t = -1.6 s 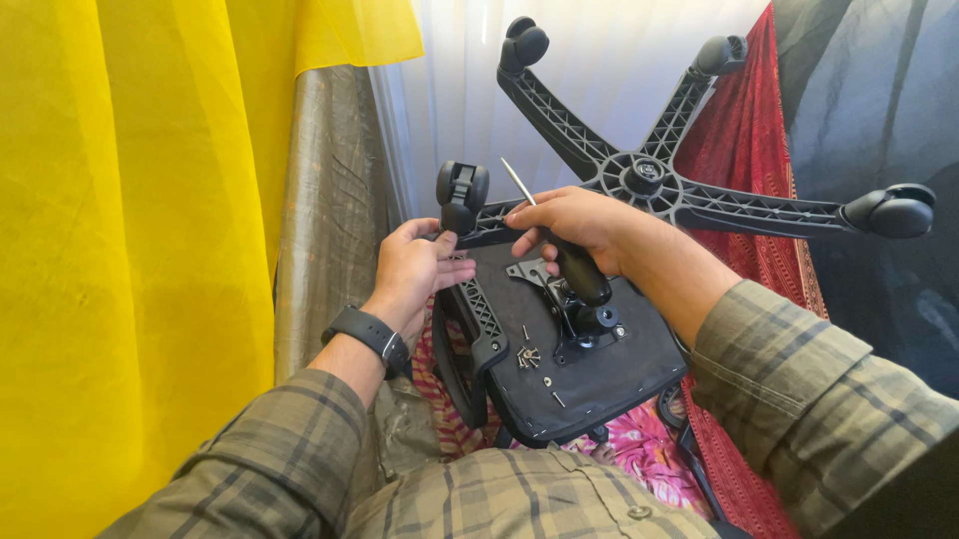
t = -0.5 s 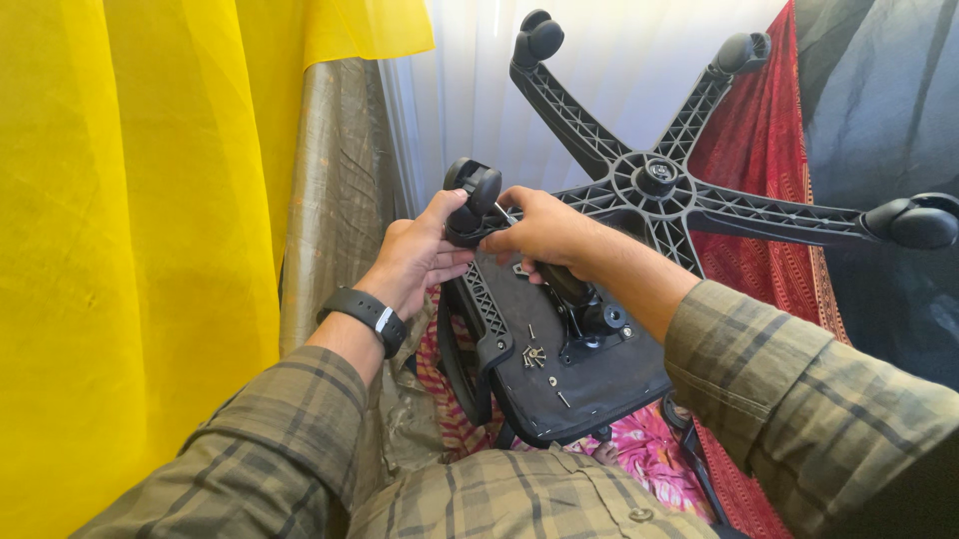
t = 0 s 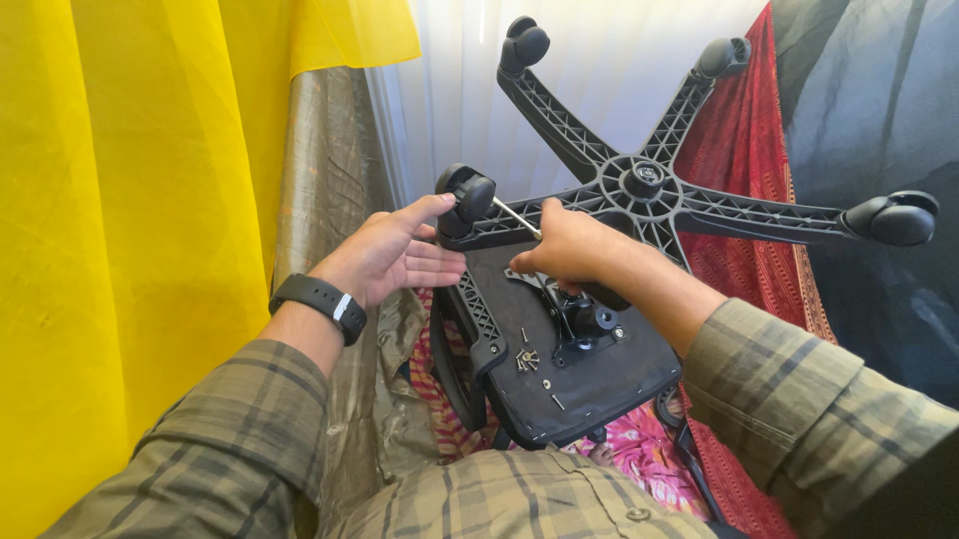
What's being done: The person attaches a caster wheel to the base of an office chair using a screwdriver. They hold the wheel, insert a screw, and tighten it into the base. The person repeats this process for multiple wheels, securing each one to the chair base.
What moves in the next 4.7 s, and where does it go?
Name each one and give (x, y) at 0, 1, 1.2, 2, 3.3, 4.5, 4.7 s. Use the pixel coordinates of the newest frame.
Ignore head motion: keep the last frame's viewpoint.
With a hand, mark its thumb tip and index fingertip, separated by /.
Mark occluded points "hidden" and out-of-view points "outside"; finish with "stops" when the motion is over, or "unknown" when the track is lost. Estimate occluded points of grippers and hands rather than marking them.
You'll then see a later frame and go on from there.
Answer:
black-handled screwdriver: (557, 255) (613, 231) (592, 226) (538, 269) (510, 300) (583, 238) (586, 251)
left hand: (443, 196)/(432, 231) (473, 197)/(484, 226) (468, 187)/(484, 215) (448, 226)/(440, 204) (436, 233)/(440, 203) (432, 177)/(447, 195) (426, 175)/(441, 192)
right hand: (515, 268)/(553, 231) (565, 233)/(605, 247) (541, 224)/(573, 233) (507, 268)/(510, 271) (497, 300)/(494, 288) (561, 246)/(582, 269) (562, 256)/(581, 278)

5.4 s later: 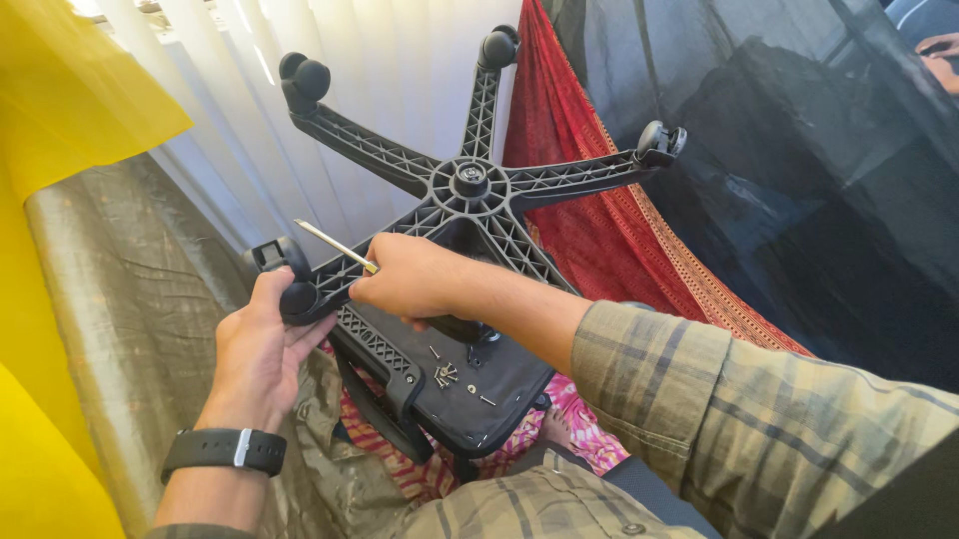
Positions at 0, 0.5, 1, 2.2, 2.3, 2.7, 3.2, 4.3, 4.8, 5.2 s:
black-handled screwdriver: (390, 281) (380, 283) (416, 277) (497, 300) (496, 300) (481, 282) (476, 288) (462, 299) (450, 309) (444, 311)
left hand: (283, 271)/(308, 280) (287, 273)/(327, 293) (253, 254)/(283, 283) (454, 306)/(445, 316) (452, 307)/(444, 317) (438, 308)/(438, 315) (423, 325)/(431, 334) (395, 332)/(391, 347) (377, 317)/(381, 336) (374, 313)/(380, 325)
right hand: (358, 293)/(381, 292) (338, 309)/(353, 263) (377, 291)/(409, 273) (471, 317)/(483, 310) (471, 317)/(484, 312) (455, 310)/(470, 261) (449, 321)/(444, 278) (429, 328)/(433, 284) (418, 332)/(421, 267) (410, 334)/(410, 282)

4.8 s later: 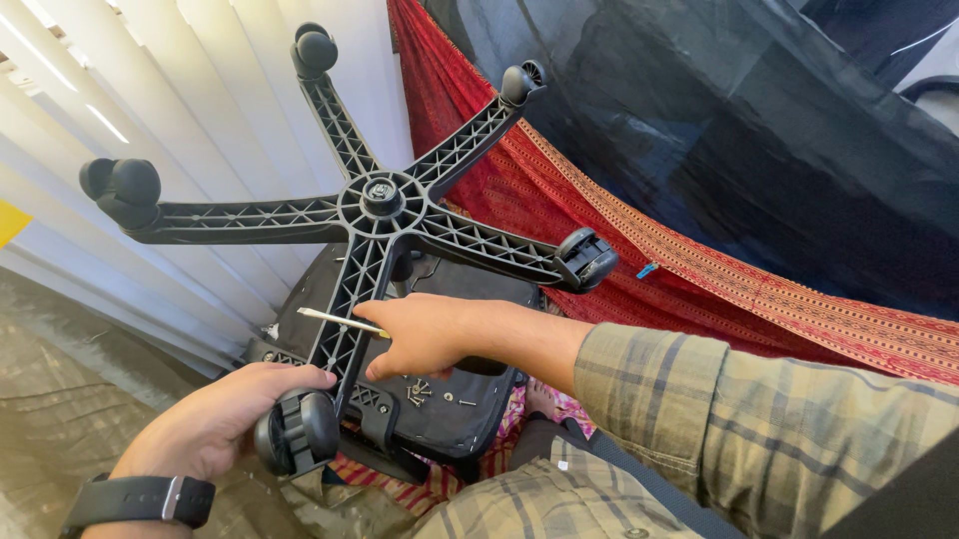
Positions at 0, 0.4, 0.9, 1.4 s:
right hand: (375, 379)/(357, 305) (366, 385)/(351, 325) stops

